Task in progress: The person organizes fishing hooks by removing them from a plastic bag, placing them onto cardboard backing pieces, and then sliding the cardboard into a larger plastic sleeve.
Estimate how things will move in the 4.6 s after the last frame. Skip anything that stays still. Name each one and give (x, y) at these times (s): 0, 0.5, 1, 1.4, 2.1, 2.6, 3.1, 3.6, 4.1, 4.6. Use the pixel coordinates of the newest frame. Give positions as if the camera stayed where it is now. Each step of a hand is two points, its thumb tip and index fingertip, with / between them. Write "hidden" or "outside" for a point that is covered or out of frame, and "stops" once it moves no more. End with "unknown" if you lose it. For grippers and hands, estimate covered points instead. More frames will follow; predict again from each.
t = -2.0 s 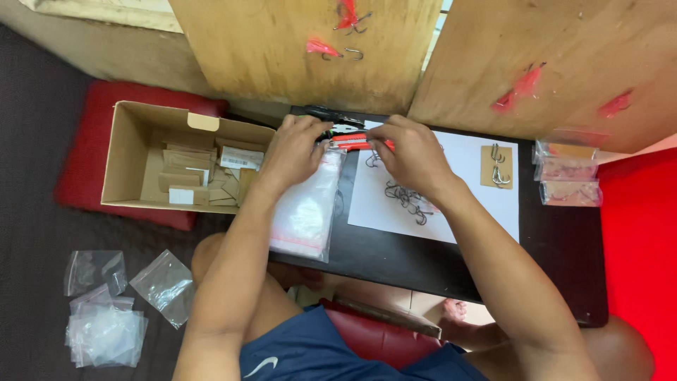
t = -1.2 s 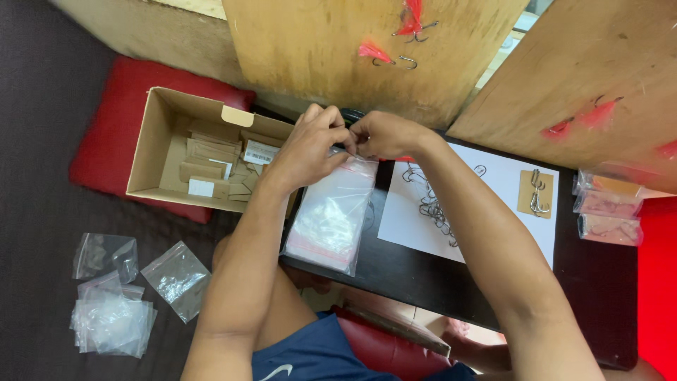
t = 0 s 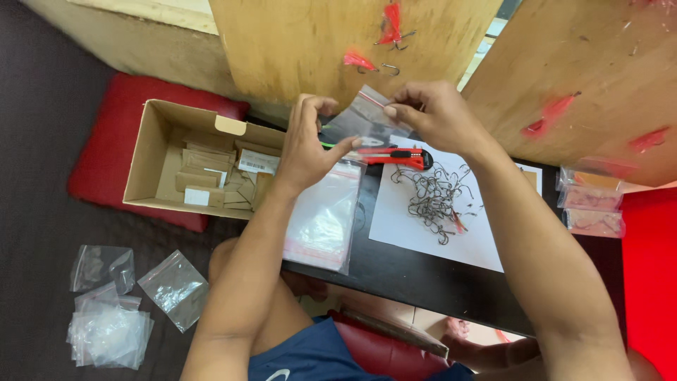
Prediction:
clear zip bag with red line: (360, 122) (496, 168) (499, 198) (462, 240) (470, 199) (476, 219) (475, 250) (480, 241) (489, 250) (476, 219)
left hand: (362, 141)/(336, 106) (461, 189)/(457, 195) (470, 205)/(469, 209) (477, 224)/(475, 223) (508, 238)/(485, 233) (479, 226)/(481, 227) (483, 233)/(475, 244) (490, 229)/(480, 244) (495, 238)/(484, 252) (477, 225)/(462, 237)
right hand: (391, 114)/(388, 111) (542, 167)/(539, 168) (538, 205)/(533, 208) (490, 229)/(485, 225) (484, 234)/(489, 233) (480, 234)/(480, 236) (484, 238)/(480, 245) (479, 238)/(479, 243) (479, 241)/(483, 248) (494, 226)/(498, 235)

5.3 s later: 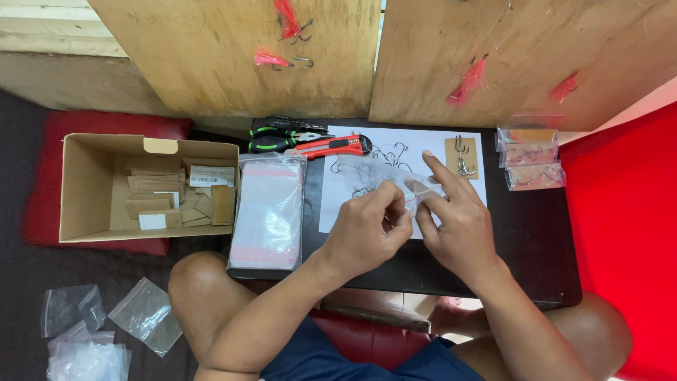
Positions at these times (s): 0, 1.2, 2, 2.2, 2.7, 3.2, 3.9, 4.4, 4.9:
clear zip bag with red line: (389, 183) (406, 176) (404, 189) (408, 181) (407, 171) (411, 163) (406, 169) (407, 174) (409, 164)
left hand: (409, 212)/(398, 212) (367, 158)/(374, 160) (382, 167)/(384, 163) (372, 166)/(373, 158) (363, 158)/(366, 151) (370, 169)/(371, 181) (360, 159)/(358, 173) (367, 168)/(361, 166) (367, 163)/(335, 124)
right hand: (426, 196)/(423, 204) (436, 185)/(432, 182) (437, 192)/(423, 183) (454, 182)/(442, 166) (448, 192)/(432, 160) (444, 194)/(433, 155) (436, 210)/(433, 149) (445, 184)/(434, 161) (447, 185)/(441, 171)

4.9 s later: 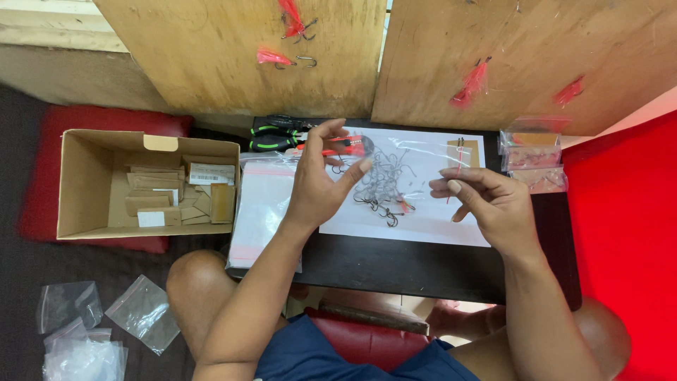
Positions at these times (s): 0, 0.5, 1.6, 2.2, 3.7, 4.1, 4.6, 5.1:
clear zip bag with red line: (413, 165) (409, 201) (379, 182) (383, 184) (381, 183) (384, 187) (373, 196) (376, 201)
cardboard backing card with fishing hooks: (463, 157) (463, 157) (463, 160) (457, 160) (407, 149) (404, 165) (392, 181) (393, 192)
left hand: (370, 163)/(339, 123) (425, 232)/(423, 170) (398, 213)/(377, 132) (399, 212)/(383, 135) (402, 189)/(367, 124) (406, 199)/(382, 129) (369, 164)/(354, 116) (378, 170)/(369, 128)
right hand: (450, 187)/(444, 173) (418, 219)/(413, 191) (473, 158)/(486, 153) (462, 160)/(472, 151) (398, 158)/(415, 153) (393, 176)/(407, 170) (397, 189)/(405, 177) (403, 195)/(401, 184)

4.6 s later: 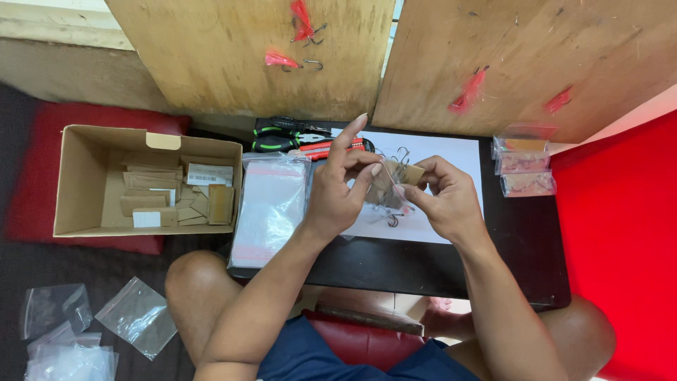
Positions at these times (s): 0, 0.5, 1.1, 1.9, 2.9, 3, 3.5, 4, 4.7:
clear zip bag with red line: (377, 196) (380, 200) (379, 209) (408, 181) (411, 186) (409, 187) (413, 187) (415, 191) (416, 199)
cardboard backing card with fishing hooks: (394, 182) (394, 193) (390, 201) (414, 181) (409, 187) (407, 188) (400, 189) (389, 193) (381, 200)
left hand: (375, 164)/(362, 117) (384, 170)/(377, 129) (386, 173)/(383, 129) (380, 163)/(399, 155) (374, 164)/(396, 154) (374, 163)/(398, 152) (376, 166)/(402, 152) (375, 164)/(404, 153) (378, 168)/(410, 160)
right hand: (398, 189)/(407, 178) (405, 196)/(403, 184) (407, 190)/(396, 185) (440, 174)/(432, 168) (440, 193)/(435, 179) (438, 196)/(432, 181) (438, 197)/(435, 184) (439, 204)/(431, 195) (435, 214)/(420, 198)

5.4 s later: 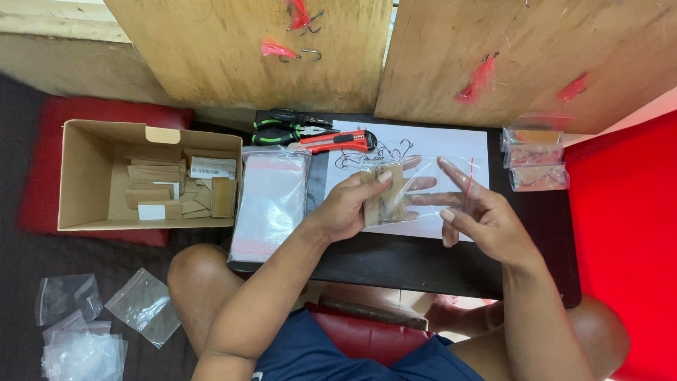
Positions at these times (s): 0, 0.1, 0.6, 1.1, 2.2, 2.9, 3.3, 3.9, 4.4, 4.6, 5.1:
clear zip bag with red line: (419, 190) (416, 186) (415, 195) (405, 167) (435, 192) (420, 160) (418, 166) (414, 185) (416, 187) (412, 183) (418, 181)
cardboard backing card with fishing hooks: (384, 195) (380, 192) (378, 195) (373, 180) (414, 201) (410, 195) (410, 195) (412, 200) (412, 206) (409, 202) (417, 196)
left hand: (392, 174)/(421, 160) (384, 169)/(415, 156) (382, 174)/(413, 164) (369, 165)/(396, 142) (405, 191)/(410, 184) (388, 169)/(390, 157) (405, 191)/(404, 180) (408, 194)/(407, 178) (401, 189)/(405, 177) (397, 186)/(402, 175) (410, 196)/(412, 188)
right hand: (443, 215)/(437, 160) (450, 212)/(449, 154) (432, 226)/(418, 208) (492, 181)/(488, 163) (451, 196)/(459, 192) (432, 194)/(432, 190) (437, 189)/(434, 186) (429, 194)/(428, 188) (431, 193)/(425, 184) (415, 216)/(415, 180) (430, 192)/(418, 197)

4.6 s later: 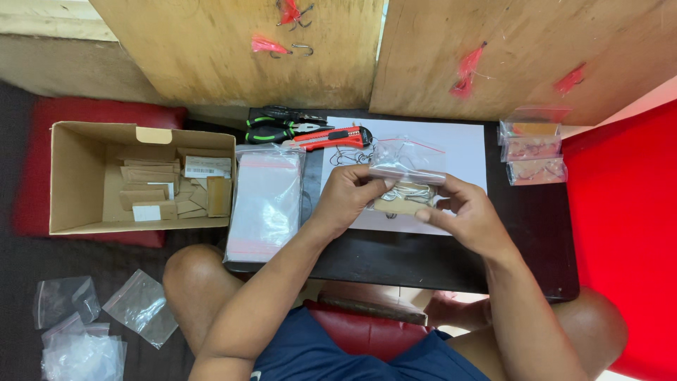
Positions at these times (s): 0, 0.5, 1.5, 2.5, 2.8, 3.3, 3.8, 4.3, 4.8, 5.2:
clear zip bag with red line: (407, 180) (414, 177) (412, 199) (410, 202) (407, 197) (405, 194) (407, 198) stops
left hand: (393, 183)/(398, 172) (405, 193)/(407, 185) (398, 194)/(406, 177) (404, 194)/(410, 183) (400, 188)/(405, 180) (398, 184)/(403, 176) (402, 188)/(406, 179) (401, 189)/(406, 180) (405, 194)/(410, 184) (403, 195)/(410, 183)
right hand: (411, 213)/(411, 176) (426, 189)/(415, 193) (428, 189)/(424, 175) (423, 190)/(422, 186) (427, 192)/(431, 178) (439, 183)/(441, 184) (433, 188)/(434, 185) (434, 186)/(437, 178) (428, 192)/(429, 191) (426, 194)/(429, 180)

